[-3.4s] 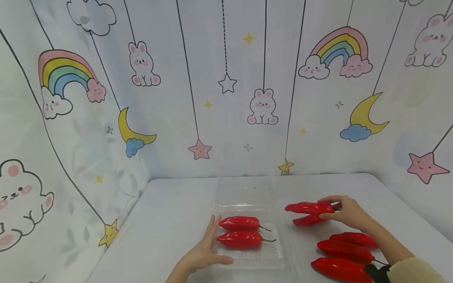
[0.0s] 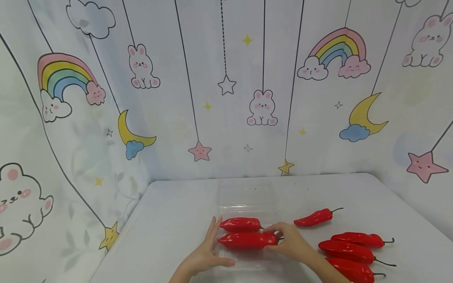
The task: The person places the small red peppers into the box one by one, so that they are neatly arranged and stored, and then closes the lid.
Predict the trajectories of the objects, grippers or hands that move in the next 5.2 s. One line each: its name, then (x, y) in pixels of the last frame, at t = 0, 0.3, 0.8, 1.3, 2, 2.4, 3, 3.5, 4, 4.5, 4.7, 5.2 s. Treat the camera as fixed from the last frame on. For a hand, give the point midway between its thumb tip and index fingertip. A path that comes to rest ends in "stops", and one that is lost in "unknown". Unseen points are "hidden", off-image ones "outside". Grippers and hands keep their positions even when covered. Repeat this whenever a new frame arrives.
small red pepper: (255, 240) (251, 243) (247, 249) (242, 252) stops
right hand: (266, 242) (262, 245) (257, 250) (254, 253) (256, 248) (260, 240) (274, 226) (293, 217) (308, 214) (315, 211) (319, 212) (323, 212)

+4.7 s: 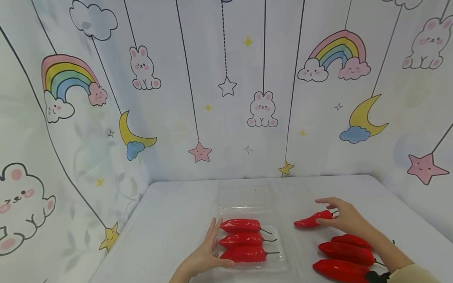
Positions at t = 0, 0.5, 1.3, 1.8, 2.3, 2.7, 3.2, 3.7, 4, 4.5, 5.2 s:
small red pepper: (314, 219) (314, 219) (314, 219) (314, 219) (314, 220) (314, 220) (315, 220) (316, 218) (316, 217) (312, 214) (295, 222)
right hand: (319, 213) (323, 213) (322, 217) (321, 218) (322, 221) (324, 222) (324, 221) (326, 221) (326, 220) (323, 219) (303, 224)

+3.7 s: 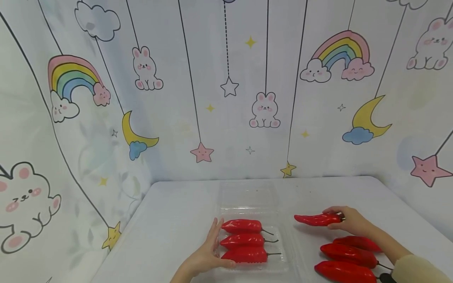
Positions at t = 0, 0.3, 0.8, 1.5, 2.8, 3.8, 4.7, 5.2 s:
small red pepper: (318, 219) (317, 218) (314, 216) (296, 222) (267, 222) (250, 224) (244, 226) (243, 227)
right hand: (328, 222) (328, 221) (325, 220) (305, 224) (276, 224) (260, 225) (252, 230) (250, 230)

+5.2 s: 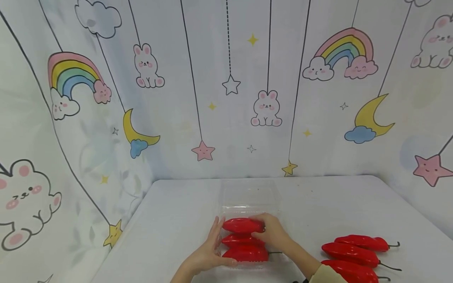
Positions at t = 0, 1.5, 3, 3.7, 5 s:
right hand: (251, 229) (270, 223) (295, 215) (312, 210) (341, 208)

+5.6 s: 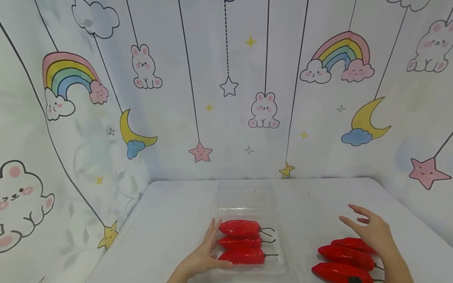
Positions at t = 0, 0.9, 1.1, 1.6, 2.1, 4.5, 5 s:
small red pepper: (353, 244) (353, 244) (353, 244) (353, 244) (353, 244) (355, 225) (340, 216)
right hand: (349, 212) (368, 221) unknown

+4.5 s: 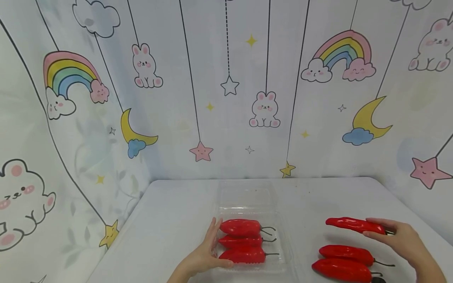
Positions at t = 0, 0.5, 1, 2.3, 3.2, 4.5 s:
small red pepper: (356, 225) (342, 215) (328, 213) (304, 213) (289, 216) (266, 227)
right hand: (370, 227) (357, 219) (343, 216) (317, 214) (303, 217) (279, 228)

